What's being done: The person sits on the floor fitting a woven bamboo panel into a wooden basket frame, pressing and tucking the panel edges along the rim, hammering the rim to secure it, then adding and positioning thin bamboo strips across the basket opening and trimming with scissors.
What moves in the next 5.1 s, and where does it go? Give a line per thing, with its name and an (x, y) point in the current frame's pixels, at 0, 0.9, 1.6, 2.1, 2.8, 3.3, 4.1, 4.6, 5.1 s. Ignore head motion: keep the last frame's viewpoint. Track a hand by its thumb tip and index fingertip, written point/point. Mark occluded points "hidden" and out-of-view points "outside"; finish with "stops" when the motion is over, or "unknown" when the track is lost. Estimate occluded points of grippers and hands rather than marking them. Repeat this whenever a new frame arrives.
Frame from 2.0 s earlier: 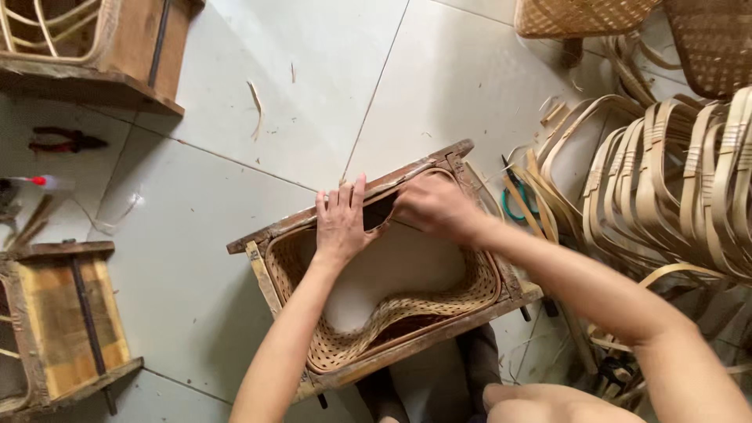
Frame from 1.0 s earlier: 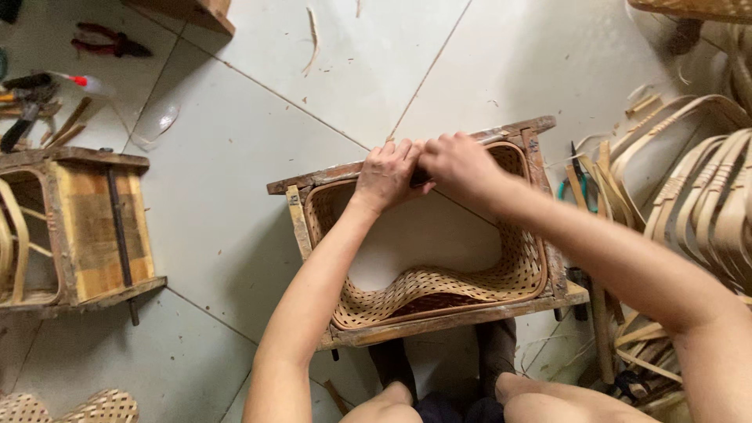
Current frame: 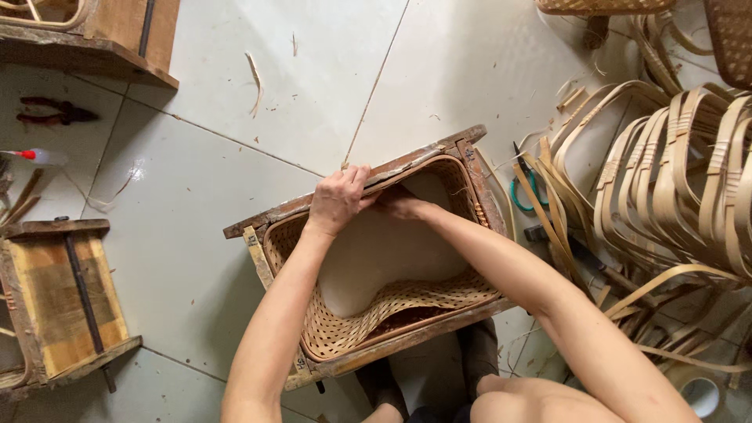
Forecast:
woven bamboo panel: (399, 300) (377, 324) (370, 330) (386, 314) (394, 320) stops
rectangular bamboo hoop: (681, 311) (681, 311) (681, 311) (681, 311) outside (401, 201) (380, 244) stops
left hand: (373, 200)/(364, 167) (406, 357)/(407, 313) (392, 362)/(398, 326) (378, 356)/(386, 314) (401, 307)/(413, 275) (415, 295)/(435, 279) (412, 299)/(420, 290) (401, 287)/(404, 277) (362, 229)/(350, 203)
right hand: (359, 204)/(352, 189) (397, 315)/(383, 306) (386, 323)/(375, 318) (570, 245)/(569, 232) (598, 308)/(592, 287) (614, 147)/(551, 130) (394, 165)/(404, 157) (448, 177)/(439, 166) (459, 213)/(439, 185)

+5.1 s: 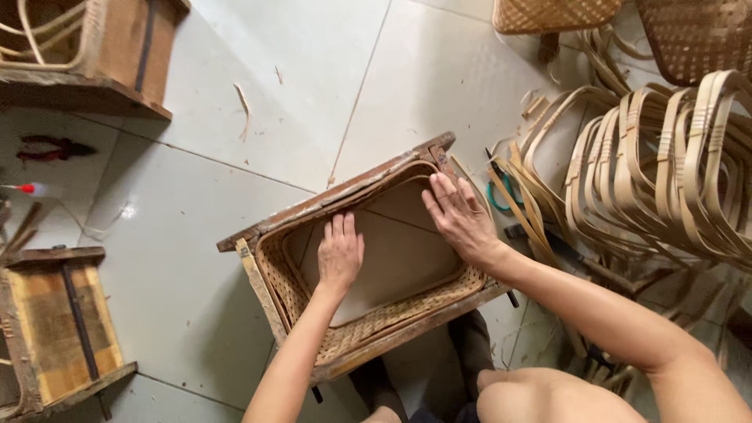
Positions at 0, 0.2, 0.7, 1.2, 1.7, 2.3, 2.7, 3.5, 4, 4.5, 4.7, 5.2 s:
wooden-handled knife: hidden hidden hidden hidden (578, 262) (578, 262) (578, 262) (578, 262) (575, 268) (571, 274) (573, 280) (517, 180)
left hand: (360, 237)/(348, 214) (356, 233)/(350, 217) (348, 231)/(353, 229) (349, 219)/(346, 231) (334, 322)/(332, 321) (334, 320)/(331, 325) (383, 325)/(385, 316) (375, 324)/(378, 316) (330, 221)/(329, 208) (323, 222)/(323, 212) (328, 218)/(327, 209) (331, 214)/(330, 205)
right hand: (448, 214)/(428, 190) (457, 220)/(431, 196) (445, 242)/(430, 214) (414, 269)/(413, 262) (394, 301)/(385, 296) (391, 291)/(383, 286) (404, 308)/(396, 307) (409, 324)/(399, 315) (530, 240)/(529, 234) (555, 264)/(562, 246) (562, 274)/(564, 253) (459, 189)/(449, 183)

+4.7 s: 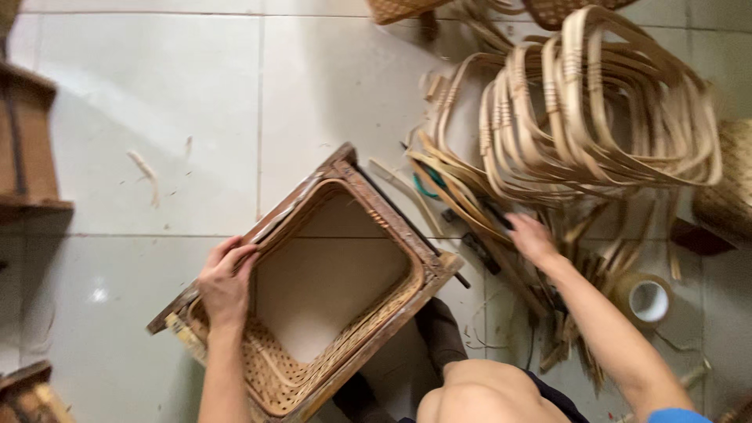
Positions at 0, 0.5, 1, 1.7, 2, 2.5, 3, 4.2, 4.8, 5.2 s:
wooden-handled knife: (517, 233) (416, 163) (343, 128) (299, 185) (289, 195) (281, 196) (273, 176) (315, 134) (420, 137) (424, 166)
left hand: (254, 254)/(250, 245) (257, 248)/(253, 240) (259, 247)/(249, 241) (202, 289)/(190, 285) (199, 287)/(192, 286) (203, 284)/(195, 284) (202, 286)/(193, 286) (264, 242)/(255, 235) stops
right hand: (507, 230)/(503, 209) (373, 185)/(361, 182) (312, 180)/(326, 172) (277, 210)/(262, 207) (269, 221)/(259, 214) (266, 217)/(255, 213) (257, 223)/(268, 208) (296, 194)/(311, 177) (358, 163)/(376, 153) (372, 168)/(377, 164)

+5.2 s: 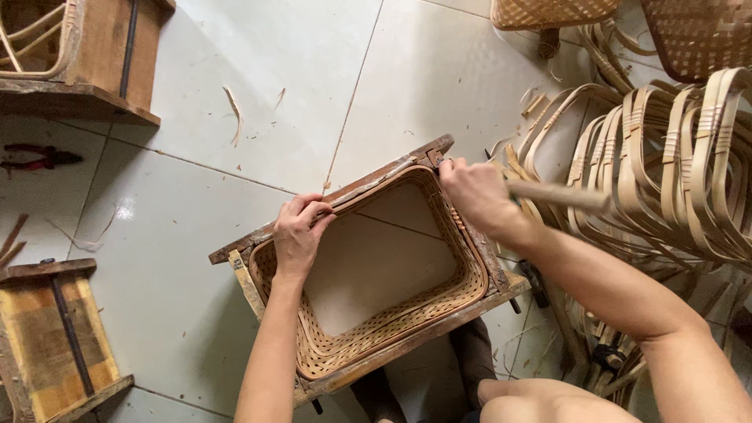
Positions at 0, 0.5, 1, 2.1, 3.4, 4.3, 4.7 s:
wooden-handled knife: (517, 189) (532, 174) (391, 153) (498, 193) (492, 217) stops
left hand: (333, 217)/(327, 210) (330, 220)/(324, 208) (324, 218)/(319, 204) (320, 217)/(332, 201) (372, 216)/(369, 197) (375, 210)/(378, 195) (403, 193)/(407, 169)
right hand: (456, 176)/(463, 173) (450, 171)/(467, 161) (358, 187)/(353, 182) (476, 168)/(477, 167) (438, 185)/(438, 159) (420, 170)/(423, 166) (423, 174)/(427, 170)

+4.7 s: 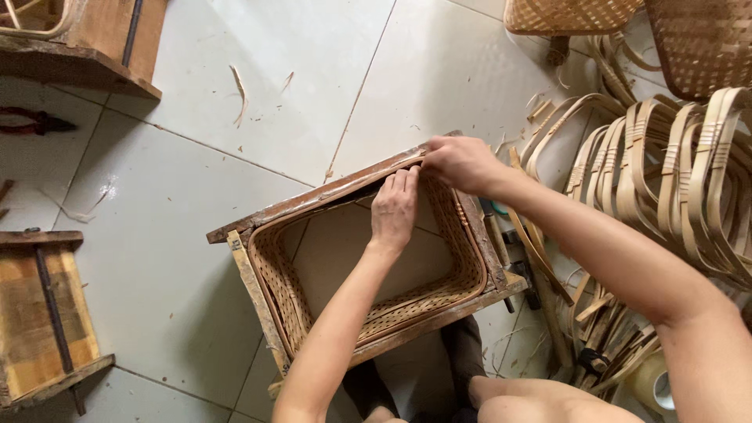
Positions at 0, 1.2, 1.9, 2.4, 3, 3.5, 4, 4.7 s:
rectangular bamboo hoop: (376, 261) (365, 286) (362, 283) (368, 276) (366, 267) stops
awl with round wooden handle: hidden hidden hidden (575, 414) (398, 155) (363, 152) (386, 141) (446, 162)
left hand: (405, 189)/(412, 165) (402, 214)/(406, 180) (390, 226)/(394, 194) (406, 217)/(411, 190) (413, 212)/(418, 197) (414, 215)/(419, 192) (407, 203)/(414, 173) (386, 195)/(394, 162)
right hand: (427, 171)/(432, 168) (545, 286)/(545, 279) (545, 385)/(566, 369) (561, 406)/(560, 359) (393, 166)/(388, 140) (366, 150)/(364, 132) (382, 148)/(394, 134) (428, 169)/(441, 157)

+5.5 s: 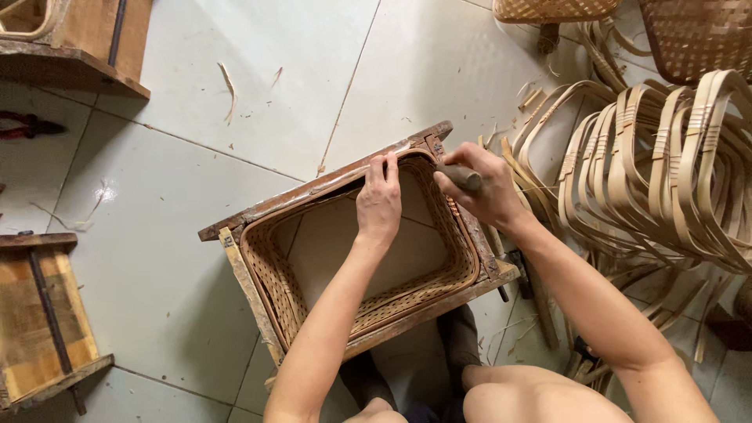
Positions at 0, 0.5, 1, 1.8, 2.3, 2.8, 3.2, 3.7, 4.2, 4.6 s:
awl with round wooden handle: (456, 175) (456, 178) (453, 183) (451, 182) (442, 188) (459, 194) (535, 223) (494, 306) stops
left hand: (383, 184)/(387, 152) (382, 176)/(390, 153) (380, 172)/(392, 157) (363, 177)/(366, 166) (358, 181)/(361, 177) (354, 192)/(344, 177) (343, 200)/(336, 188) (344, 198)/(335, 191) (339, 192)/(336, 186) (338, 191)/(333, 173)
right hand: (439, 174)/(449, 161) (436, 181)/(447, 158) (437, 185)/(445, 160) (435, 191)/(440, 166) (427, 196)/(431, 172) (437, 195)/(439, 182) (520, 223)/(527, 221) (514, 230)/(515, 220) (359, 180)/(359, 176) (363, 178)/(361, 177)

